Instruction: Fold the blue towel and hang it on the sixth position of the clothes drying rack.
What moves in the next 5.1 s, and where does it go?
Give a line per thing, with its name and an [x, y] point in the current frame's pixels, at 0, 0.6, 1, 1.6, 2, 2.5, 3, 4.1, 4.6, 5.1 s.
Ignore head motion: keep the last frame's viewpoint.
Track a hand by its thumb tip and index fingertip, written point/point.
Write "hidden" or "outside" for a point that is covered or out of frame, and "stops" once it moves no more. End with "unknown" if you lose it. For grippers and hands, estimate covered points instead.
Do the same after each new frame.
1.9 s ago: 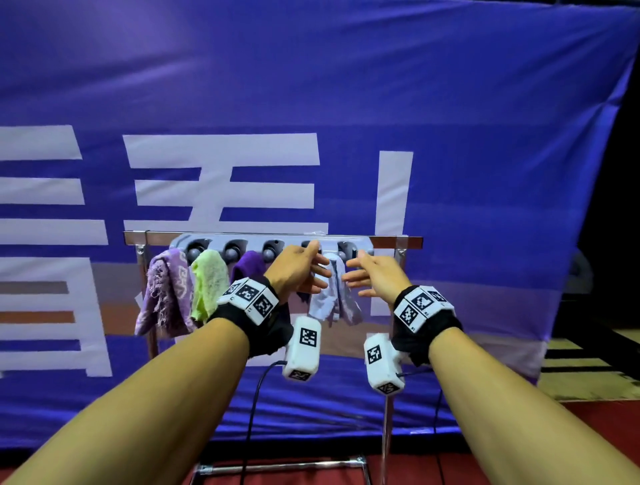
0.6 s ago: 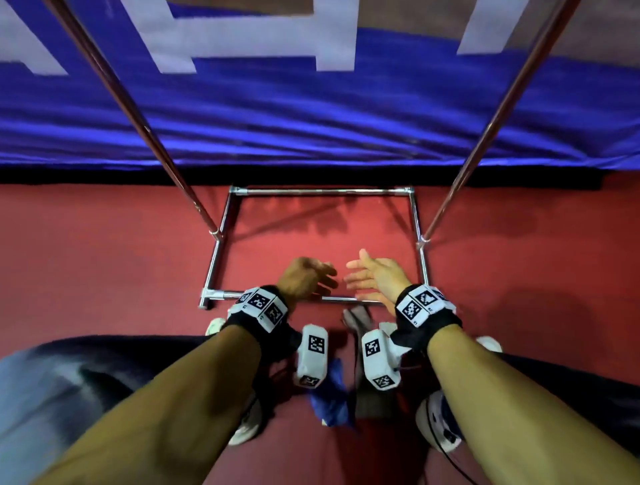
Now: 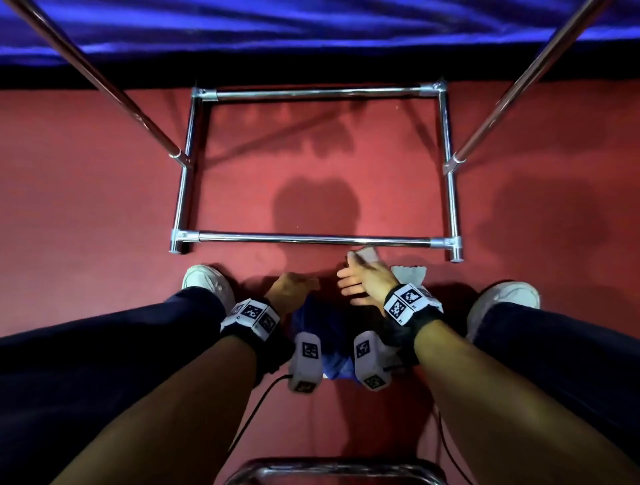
blue towel: [333, 338] [337, 341] [338, 281] [369, 207] [376, 203] [373, 187] [361, 174] [352, 133] [349, 146] [350, 145]
left hand: [314, 286]/[317, 287] [322, 291]/[324, 301] [328, 244]/[326, 250] [331, 152]/[335, 133] [363, 133]/[366, 142] [331, 138]/[351, 106] [334, 120]/[335, 82] [302, 40]/[341, 53] [330, 23]/[363, 63] [308, 53]/[316, 45]
right hand: [349, 254]/[334, 277] [341, 278]/[335, 286] [341, 272]/[335, 254] [391, 163]/[400, 131] [397, 135]/[405, 106] [389, 95]/[398, 64] [405, 64]/[394, 58] [375, 126]/[384, 72] [376, 136]/[387, 39] [388, 83]/[385, 75]

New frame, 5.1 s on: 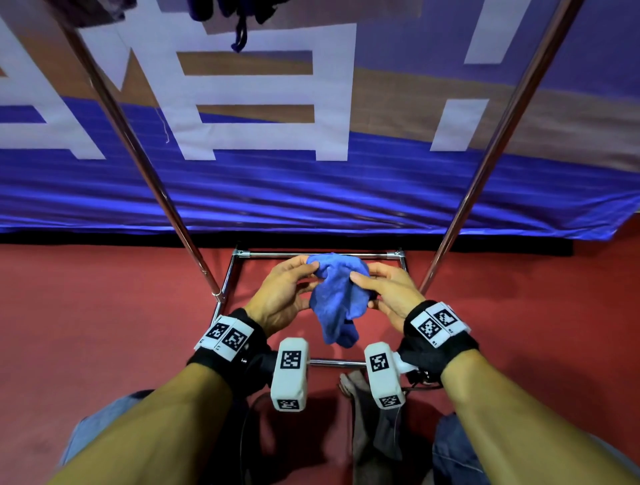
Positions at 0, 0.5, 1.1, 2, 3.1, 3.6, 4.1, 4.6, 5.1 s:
blue towel: [338, 295] [332, 295] [335, 299] [347, 318] [337, 314] [343, 316] [336, 315] [347, 315] [337, 330]
left hand: [320, 267]/[323, 268] [317, 269]/[317, 273] [299, 242]/[323, 261] [323, 258]/[337, 266] [312, 260]/[316, 258] [312, 271]/[307, 259] [298, 250]/[313, 260] [301, 243]/[328, 263] [309, 242]/[336, 266]
right hand: [350, 276]/[350, 271] [356, 272]/[357, 267] [366, 267]/[363, 257] [358, 277]/[356, 266] [351, 296]/[356, 298] [357, 276]/[358, 280] [356, 286]/[360, 268] [357, 279]/[364, 266] [355, 288]/[356, 276]

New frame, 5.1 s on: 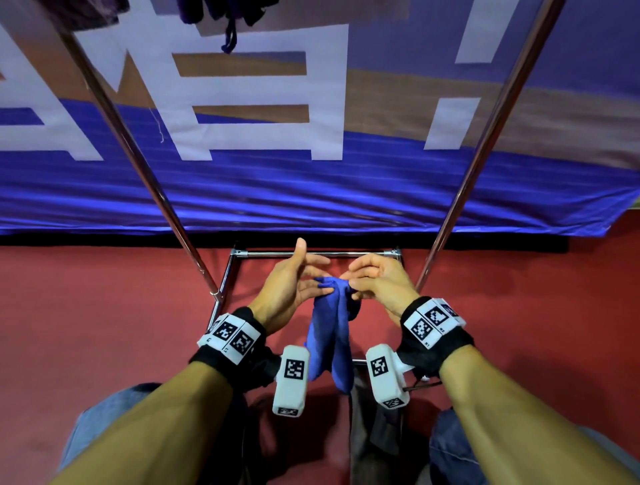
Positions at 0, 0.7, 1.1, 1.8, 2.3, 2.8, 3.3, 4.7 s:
blue towel: [331, 325] [327, 317] [322, 311] [340, 321] [338, 319] [338, 322] [338, 320] [328, 302]
left hand: [303, 239]/[330, 263] [287, 237]/[310, 260] [288, 237]/[308, 258] [315, 269]/[327, 265] [326, 281]/[335, 265] [325, 274]/[336, 265] [322, 292]/[327, 270] [294, 266]/[294, 264]
right hand: [348, 284]/[349, 272] [346, 283]/[348, 280] [353, 305]/[346, 289] [346, 288]/[339, 276] [338, 282]/[350, 278] [334, 284]/[348, 280] [338, 299]/[347, 286] [364, 277]/[372, 269]

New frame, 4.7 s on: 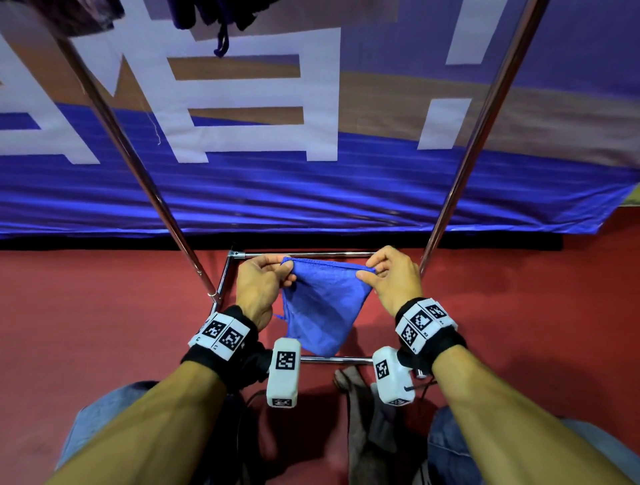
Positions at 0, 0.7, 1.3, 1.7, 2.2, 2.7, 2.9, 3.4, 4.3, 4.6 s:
blue towel: [324, 300] [324, 295] [331, 311] [329, 302] [324, 305] [328, 307] [328, 302] [329, 308] [332, 299] [332, 296]
left hand: [290, 266]/[290, 264] [288, 259]/[289, 259] [304, 266]/[300, 269] [322, 269]/[317, 270] [324, 266]/[320, 267] [335, 272]/[322, 264] [321, 271]/[318, 265] [321, 267]/[320, 261] [335, 269]/[335, 269] [327, 271]/[330, 274]
right hand: [359, 275]/[367, 267] [365, 267]/[365, 264] [358, 268]/[366, 268] [341, 267]/[345, 265] [331, 270]/[333, 265] [355, 242]/[330, 263] [356, 246]/[340, 265] [339, 272]/[342, 265] [339, 268]/[344, 266] [337, 266]/[337, 269]

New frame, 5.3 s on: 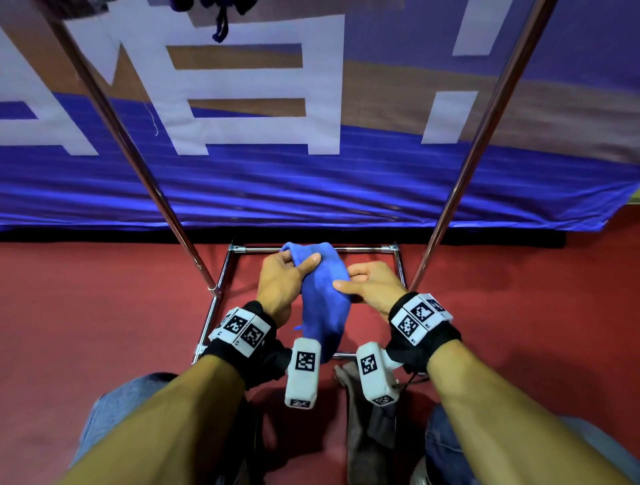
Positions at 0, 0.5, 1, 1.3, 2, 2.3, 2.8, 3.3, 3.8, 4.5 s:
blue towel: [324, 297] [339, 312] [340, 302] [354, 263] [424, 79] outside outside outside outside outside
left hand: [318, 258]/[317, 258] [327, 263]/[335, 266] [330, 264]/[317, 276] [350, 232]/[340, 249] outside outside outside outside outside [300, 131]/[341, 187]
right hand: [332, 284]/[334, 282] [339, 287]/[330, 287] [344, 281]/[342, 283] [371, 239]/[367, 242] outside outside outside outside outside [432, 132]/[381, 180]

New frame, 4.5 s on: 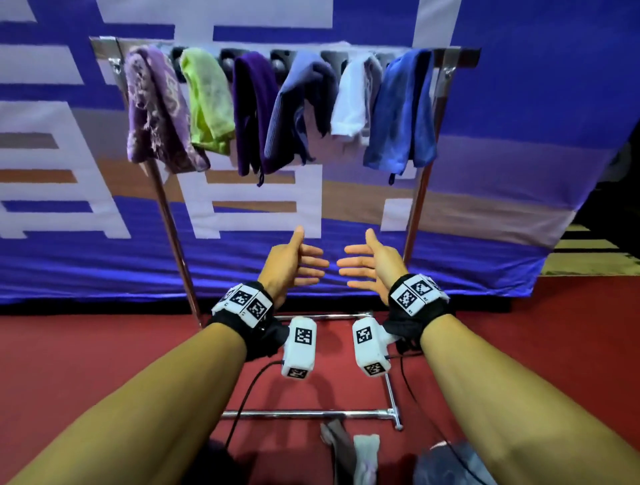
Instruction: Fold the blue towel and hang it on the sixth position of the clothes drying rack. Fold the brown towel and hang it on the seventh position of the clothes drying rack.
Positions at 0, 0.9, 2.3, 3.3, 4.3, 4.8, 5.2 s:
brown towel: [340, 450] [340, 450] [340, 450] [320, 360] [307, 347] [305, 355] [313, 354]
left hand: [300, 228]/[322, 256] [298, 333]/[314, 359] [310, 397]/[321, 420] [289, 299]/[305, 321] [297, 297]/[310, 326] [297, 298]/[314, 328] [294, 296]/[318, 327]
right hand: [367, 229]/[344, 253] [345, 331]/[326, 355] [341, 392]/[332, 419] [343, 295]/[324, 322] [341, 294]/[327, 311] [348, 293]/[329, 310] [349, 294]/[327, 314]

